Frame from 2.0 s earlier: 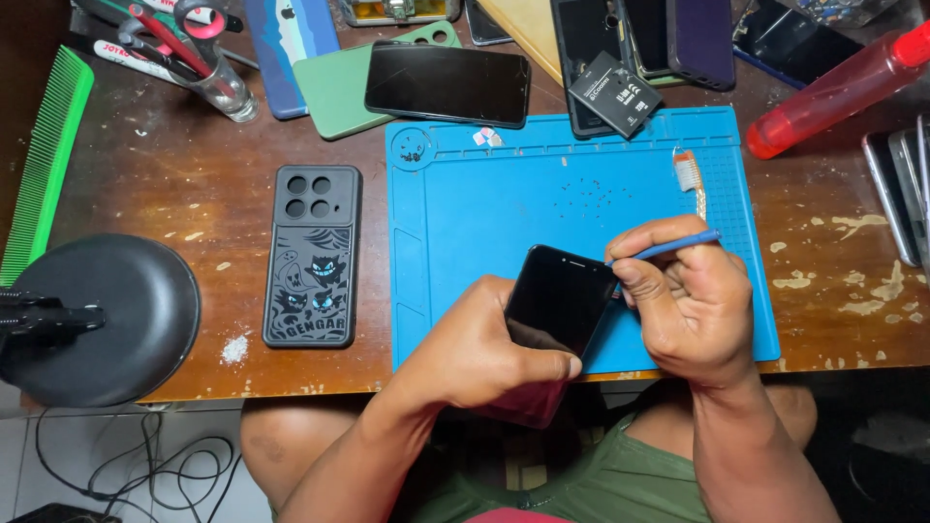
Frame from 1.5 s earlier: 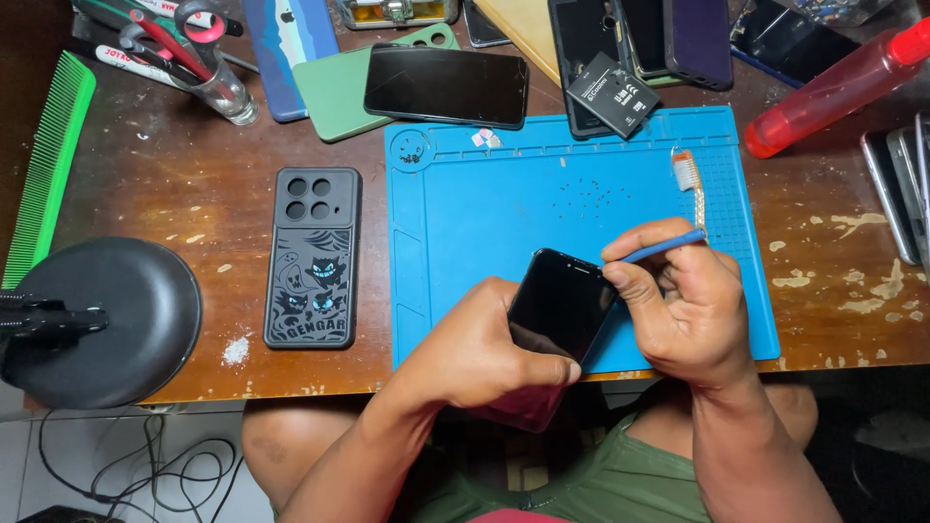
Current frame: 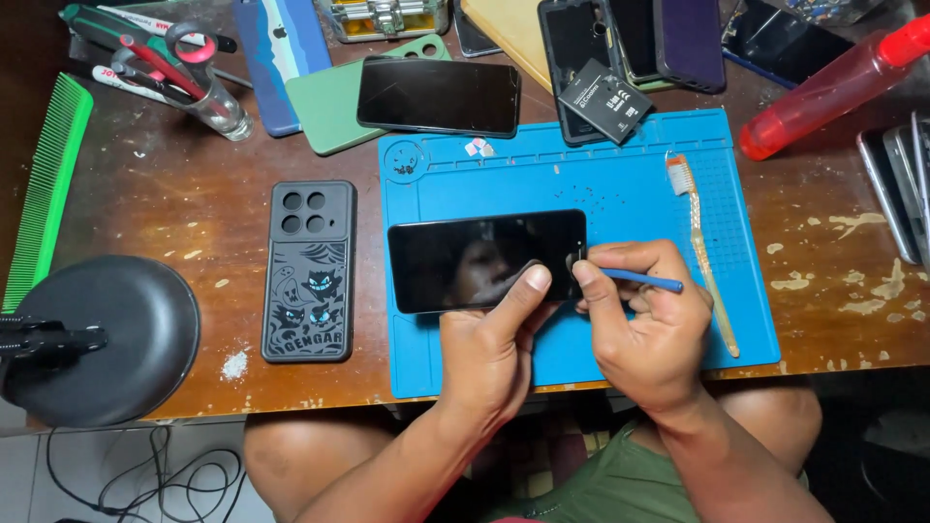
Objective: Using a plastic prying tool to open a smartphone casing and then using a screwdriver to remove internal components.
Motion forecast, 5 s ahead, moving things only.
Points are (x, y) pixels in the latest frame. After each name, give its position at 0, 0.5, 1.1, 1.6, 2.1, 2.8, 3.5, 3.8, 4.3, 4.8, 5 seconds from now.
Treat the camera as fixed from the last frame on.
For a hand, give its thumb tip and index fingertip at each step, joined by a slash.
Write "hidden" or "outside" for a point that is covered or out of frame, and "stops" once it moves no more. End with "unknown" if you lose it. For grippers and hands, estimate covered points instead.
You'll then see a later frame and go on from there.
black smartphone being disassembled: (487, 261) (492, 266) (512, 273) (508, 272) (504, 271) (532, 294) (555, 311) (540, 298) (540, 308) stops
thin blue plastic pry tool: (629, 275) (642, 277) (675, 257) (670, 262) (650, 275) (645, 282) (649, 273) (630, 271) (633, 267) (638, 264) (643, 262)
left hand: (548, 279)/(526, 259) (546, 286)/(530, 275) (581, 288)/(560, 280) (558, 308)/(545, 284) (543, 317)/(532, 290) (564, 346)/(563, 311) (584, 367)/(590, 309) (560, 286)/(547, 260) (560, 288)/(557, 266) stops
right hand: (589, 261)/(599, 260) (599, 260)/(609, 257) (628, 246)/(633, 244) (614, 268)/(621, 263) (596, 288)/(607, 293) (589, 289)/(599, 291) (595, 274)/(604, 271) (581, 269)/(589, 265) (580, 267)/(589, 267) (585, 264)/(594, 262) (589, 262)/(596, 261)

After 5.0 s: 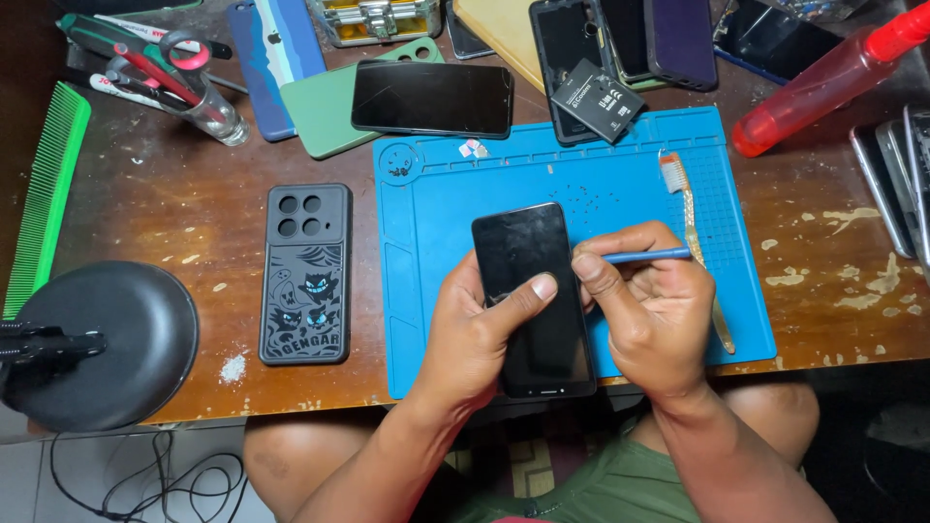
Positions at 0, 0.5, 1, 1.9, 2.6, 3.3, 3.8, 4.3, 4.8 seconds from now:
black smartphone being disassembled: (533, 301) (531, 301) (540, 308) (543, 316) (540, 314) (524, 293) (522, 292) (529, 298) (543, 316)
thin blue plastic pry tool: (634, 256) (668, 240) (642, 232) (650, 230) (653, 234) (618, 255) (613, 259) (617, 256) (638, 240)
left hand: (552, 279)/(551, 253) (550, 280)/(531, 239) (563, 290)/(545, 242) (565, 295)/(549, 243) (561, 291)/(544, 244) (539, 269)/(519, 233) (535, 270)/(513, 236) (544, 276)/(522, 243) (564, 293)/(546, 246)
right hand: (580, 256)/(587, 256) (621, 239)/(614, 235) (615, 226)/(617, 230) (622, 218)/(632, 224) (630, 219)/(632, 231) (588, 252)/(598, 255) (581, 257)/(594, 260) (582, 252)/(596, 255) (604, 233)/(613, 234)

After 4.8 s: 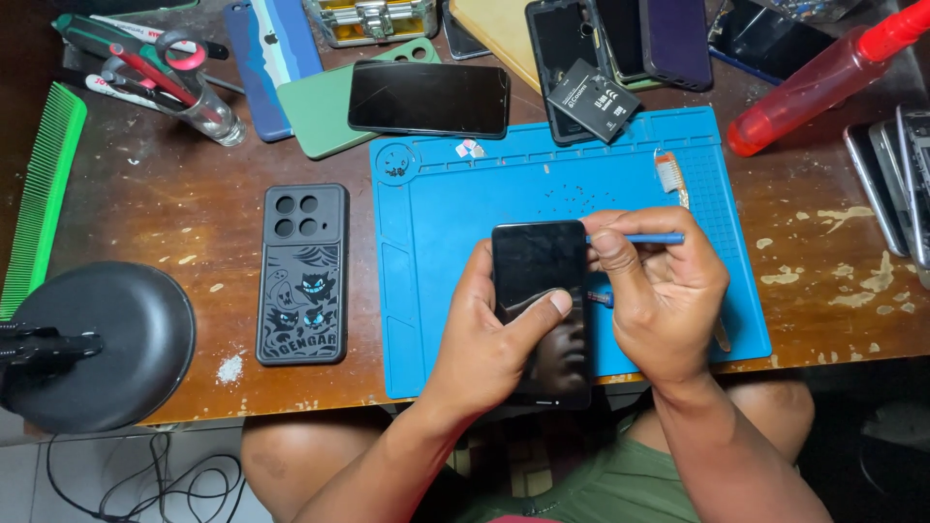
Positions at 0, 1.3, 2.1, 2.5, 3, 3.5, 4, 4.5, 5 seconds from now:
black smartphone being disassembled: (542, 315) (544, 331) (533, 344) (545, 340) (558, 347) (558, 349) (561, 348) (549, 329) (541, 323)
thin blue plastic pry tool: (636, 238) (645, 231) (631, 221) (639, 222) (639, 218) (630, 212) (644, 212) (674, 226) (656, 257)
black plastic phone rear frame: hidden (551, 334) (533, 344) (545, 340) (558, 347) (558, 349) (561, 348) (549, 329) (541, 323)
left hand: (563, 292)/(545, 245) (556, 310)/(600, 294) (533, 281)/(610, 312) (537, 283)/(596, 260) (558, 294)/(603, 248) (560, 282)/(598, 253) (565, 284)/(604, 251) (532, 264)/(574, 224) (518, 260)/(557, 229)
right hand: (603, 231)/(612, 233) (612, 231)/(612, 231) (594, 228)/(602, 234) (601, 224)/(602, 235) (607, 218)/(610, 228) (605, 220)/(606, 236) (621, 216)/(612, 237) (656, 215)/(631, 213) (621, 244)/(606, 232)

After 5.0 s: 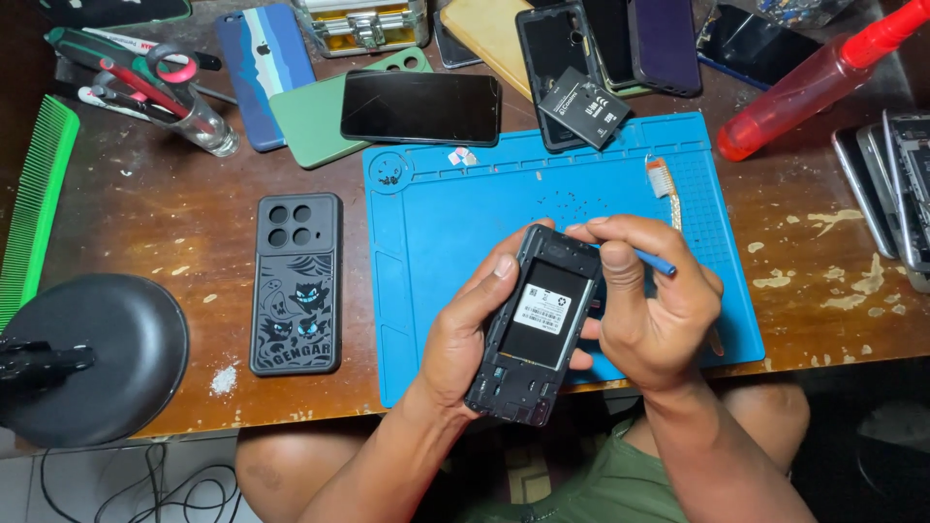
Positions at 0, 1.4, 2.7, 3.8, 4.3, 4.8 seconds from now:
black smartphone being disassembled: (535, 324) (535, 336) (521, 315) (458, 286) (439, 285) (443, 290)
thin blue plastic pry tool: (647, 257) (601, 241) (696, 218) hidden (694, 220) (732, 203)
black plastic phone rear frame: (535, 324) (537, 336) (521, 315) (562, 217) (609, 160) (648, 123)
left hand: (511, 262)/(549, 230) (527, 265)/(570, 251) (486, 241)/(572, 252) (399, 231)/(440, 191) (377, 235)/(412, 197) (383, 239)/(419, 198)
right hand: (612, 244)/(597, 233) (581, 232)/(574, 236) (680, 205)/(639, 192) (593, 300)/(587, 238) (655, 212)/(649, 209) (681, 188)/(753, 123)

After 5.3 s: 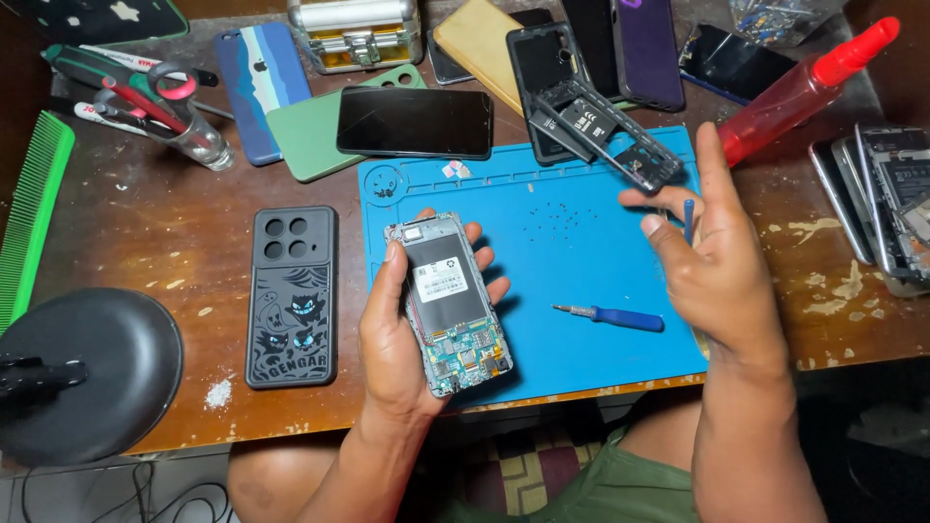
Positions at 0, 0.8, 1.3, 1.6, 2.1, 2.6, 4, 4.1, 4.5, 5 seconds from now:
black smartphone being disassembled: (449, 304) (454, 307) (456, 306) (457, 307) (454, 302) (451, 298) (438, 282) (438, 285) (447, 287) (479, 295)
thin blue plastic pry tool: (689, 221) (661, 209) (670, 207) (674, 208) (741, 217) (645, 239) (619, 262) (619, 262) hidden hidden
blue-handled screwdriver: (610, 315) (610, 315) (610, 315) (610, 315) (610, 315) (610, 315) (613, 311) (615, 305) (623, 275) (608, 284)
left hand: (395, 251)/(430, 215) (397, 252)/(441, 212) (402, 252)/(445, 213) (401, 251)/(444, 214) (391, 246)/(443, 208) (384, 247)/(440, 206) (383, 243)/(443, 208) (383, 244)/(447, 213) (430, 249)/(464, 223) (494, 270)/(493, 229)
right hand: (651, 218)/(710, 128) (648, 219)/(657, 145) (669, 212)/(664, 148) (674, 213)/(670, 152) (717, 189)/(716, 164) (636, 243)/(626, 237) (606, 323)/(620, 315) (608, 319)/(620, 307) (626, 290)/(641, 240) (602, 294)/(607, 251)

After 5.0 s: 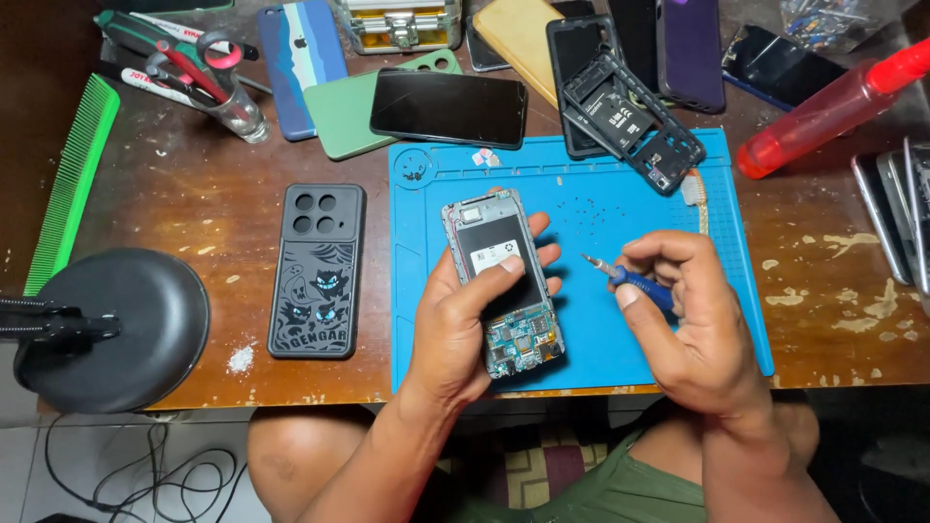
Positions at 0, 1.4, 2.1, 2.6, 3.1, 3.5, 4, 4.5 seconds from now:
black smartphone being disassembled: (503, 283) (520, 305) stops
blue-handled screwdriver: (634, 282) (624, 213) (618, 212) (612, 214) (604, 222) (597, 224) (602, 223) (595, 230)
left hand: (521, 259)/(520, 218) (530, 278)/(537, 227) (529, 269)/(535, 223) (529, 271)/(537, 223) (528, 272)/(533, 223) stops
right hand: (627, 291)/(635, 248) (629, 208)/(631, 197) (622, 208)/(624, 196) (611, 212)/(616, 198) (598, 225)/(606, 207) (596, 231)/(598, 208) (597, 227)/(604, 208) (592, 239)/(594, 215)

